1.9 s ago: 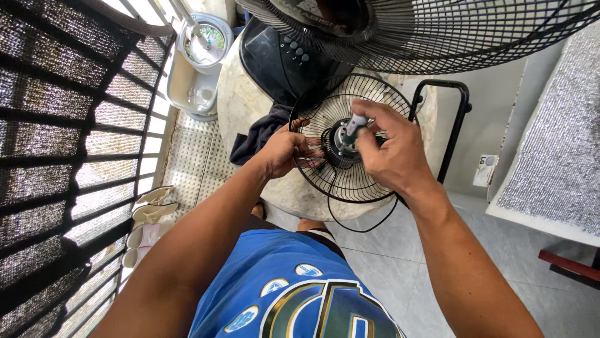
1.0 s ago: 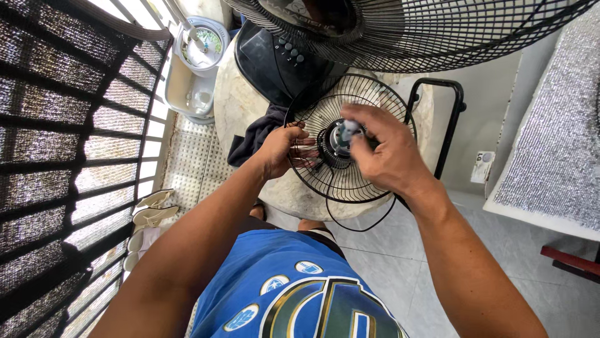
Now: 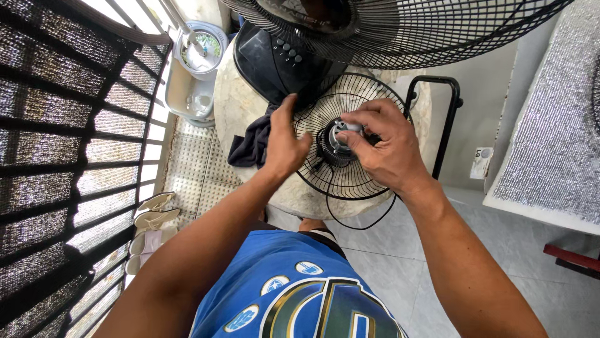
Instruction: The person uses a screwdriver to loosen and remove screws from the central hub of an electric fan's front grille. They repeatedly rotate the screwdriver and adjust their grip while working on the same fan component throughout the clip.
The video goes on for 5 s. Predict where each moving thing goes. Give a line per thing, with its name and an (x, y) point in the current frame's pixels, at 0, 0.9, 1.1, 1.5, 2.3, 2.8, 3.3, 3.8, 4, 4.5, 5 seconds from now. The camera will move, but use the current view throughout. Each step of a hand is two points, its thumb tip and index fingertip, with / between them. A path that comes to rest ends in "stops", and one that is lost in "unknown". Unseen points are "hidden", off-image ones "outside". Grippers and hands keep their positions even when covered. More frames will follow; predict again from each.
green and white screwdriver: (345, 130) (345, 133) (345, 136) (347, 135) (344, 133) (345, 135) (348, 136) (353, 134) (364, 132) (370, 130) (368, 120)
left hand: (306, 132)/(291, 92) (332, 154)/(326, 150) (332, 157)/(329, 150) (333, 156)/(325, 152) (332, 156)/(325, 149) (327, 160)/(327, 150) (326, 159)/(325, 151) (329, 154)/(324, 147) (329, 152)/(320, 148) (328, 151)/(317, 147) (315, 153)/(309, 149)
right hand: (343, 136)/(342, 116) (341, 142)/(341, 122) (353, 136)/(345, 118) (344, 139)/(343, 122) (349, 144)/(343, 117) (355, 135)/(342, 117) (347, 139)/(343, 119) (354, 138)/(350, 115) (370, 134)/(369, 112) (377, 130)/(378, 109) (374, 119)/(375, 99)

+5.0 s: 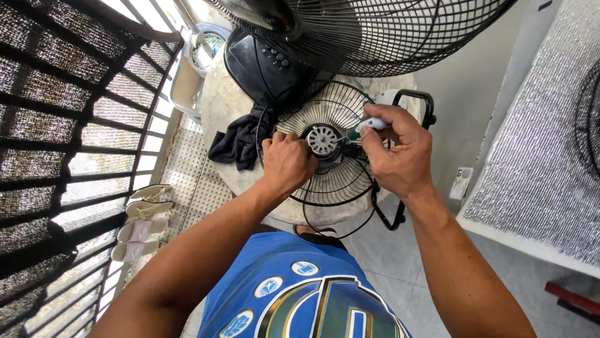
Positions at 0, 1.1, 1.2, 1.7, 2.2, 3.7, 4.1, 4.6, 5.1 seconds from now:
green and white screwdriver: (360, 130) (357, 132) (357, 132) (359, 130) (360, 129) (359, 130) (348, 127) (349, 119) (352, 120)
small black fan with wire grille, motor and tube stand: (323, 143) (326, 144) (325, 144) (324, 142) (323, 141) (327, 134) (327, 134) (337, 114) (334, 110)
left hand: (310, 159)/(304, 155) (313, 158)/(308, 156) (313, 157)/(307, 155) (313, 157)/(307, 151) (309, 157)/(308, 154) (300, 140)/(297, 138) (261, 123)/(265, 128) (304, 124)/(302, 127) (294, 112)/(302, 118)
right hand: (366, 129)/(368, 110) (362, 130)/(364, 111) (362, 131)/(364, 112) (364, 129)/(367, 110) (365, 128)/(367, 109) (363, 128)/(367, 109) (351, 128)/(355, 109) (357, 124)/(363, 105) (362, 127)/(369, 106)

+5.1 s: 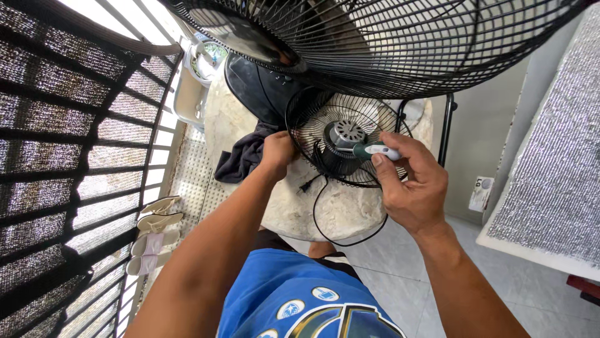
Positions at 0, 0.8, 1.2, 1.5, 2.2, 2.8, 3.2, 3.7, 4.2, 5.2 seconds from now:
green and white screwdriver: (367, 151) (378, 183) (373, 180) (365, 186) (391, 181) (402, 172) (386, 198) (380, 206) (375, 212) (374, 212)
small black fan with wire grille, motor and tube stand: (345, 137) (341, 172) (331, 180) (326, 183) (340, 183) (350, 203) (353, 206) (359, 210) (360, 215) (360, 216)
left hand: (300, 130)/(307, 135) (289, 174)/(290, 147) (285, 183)/(288, 150) (286, 186)/(289, 159) (301, 152)/(299, 146) (300, 178)/(315, 161) (307, 169)/(321, 159) (313, 170)/(324, 160) (321, 177)/(328, 166) (322, 177)/(330, 167)
right hand: (377, 158)/(384, 137) (391, 187)/(395, 176) (383, 190)/(389, 176) (372, 204)/(373, 177) (396, 195)/(403, 177) (410, 185)/(412, 166) (405, 214)/(402, 190) (390, 219)/(389, 204) (377, 220)/(380, 204) (378, 222)/(381, 207)

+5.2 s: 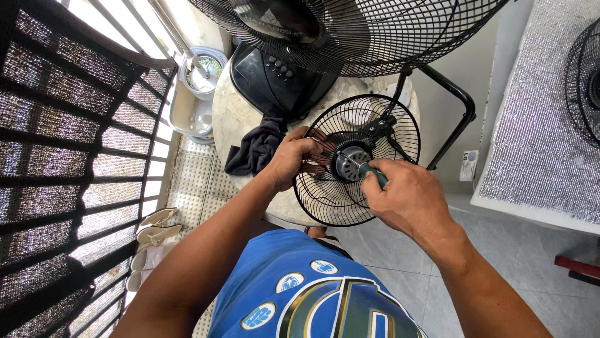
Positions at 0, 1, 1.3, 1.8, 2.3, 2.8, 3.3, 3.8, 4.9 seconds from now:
green and white screwdriver: (366, 170) (366, 168) (367, 167) (365, 163) (364, 159) (370, 149) (375, 140) (377, 137) (386, 146)
small black fan with wire grille, motor and tube stand: (352, 161) (353, 163) (354, 162) (353, 160) (354, 157) (355, 152) (361, 150) stops
left hand: (315, 148)/(322, 139) (317, 148)/(324, 140) (318, 148)/(323, 141) (317, 148)/(327, 139) (318, 142)/(326, 137) (318, 134)/(326, 130) (322, 135)/(329, 131) (324, 140)/(330, 133) (322, 140)/(327, 133)
right hand: (369, 176)/(371, 166) (370, 172)/(375, 170) (367, 171)/(376, 172) (363, 168)/(377, 171) (366, 169)/(383, 168) (367, 133)/(378, 143) (411, 96)/(395, 126) (408, 99)/(407, 132) (390, 145)/(391, 138)

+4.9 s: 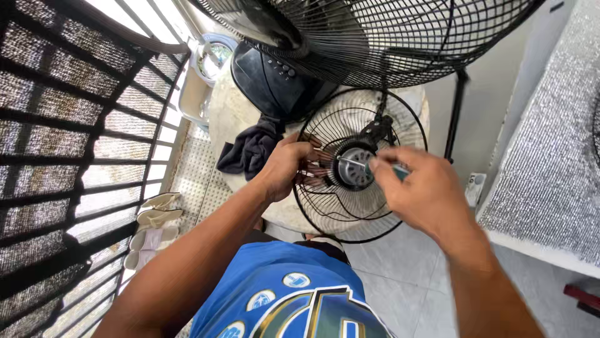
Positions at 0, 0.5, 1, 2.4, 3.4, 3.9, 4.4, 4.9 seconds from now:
green and white screwdriver: (373, 166) (360, 208) (359, 215) (335, 204) (336, 207) (336, 205) (334, 194) (335, 196)
small black fan with wire grille, motor and tube stand: (356, 166) (351, 180) (349, 180) (340, 169) stops
left hand: (312, 151)/(319, 144) (317, 178)/(324, 152) (312, 181)/(325, 160) (306, 166)/(321, 155) (308, 167)/(322, 156) (314, 164)/(323, 155) (314, 168)/(319, 161) (311, 169)/(315, 162)
right hand: (376, 165)/(380, 157) (361, 213)/(359, 215) (350, 213)/(352, 207) (337, 197)/(332, 192) (337, 199)/(334, 192) (337, 191)/(327, 188) (332, 192)/(328, 190) (331, 197)/(331, 194)

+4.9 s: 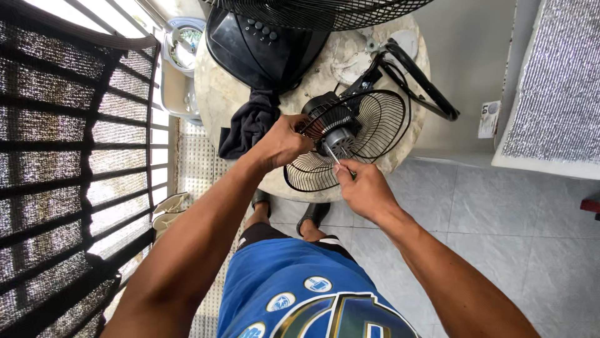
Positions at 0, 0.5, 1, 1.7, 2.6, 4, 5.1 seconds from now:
green and white screwdriver: (341, 168) (342, 170) (357, 180) (355, 169) (344, 156) (376, 149) (346, 155)
small black fan with wire grille, motor and tube stand: (337, 137) (342, 139) (341, 139) (341, 140) (341, 137) (356, 152) (345, 150)
left hand: (309, 144)/(313, 135) (316, 148)/(319, 135) (316, 147)/(318, 129) (321, 150)/(322, 136) (313, 143)/(318, 129) (314, 138)/(331, 136) (300, 139)/(315, 136)
right hand: (336, 170)/(336, 167) (329, 167)/(327, 173) (346, 163)/(335, 162) (344, 169)/(350, 166) (350, 172)/(345, 156) (374, 151)/(396, 113) (343, 167)/(351, 136)

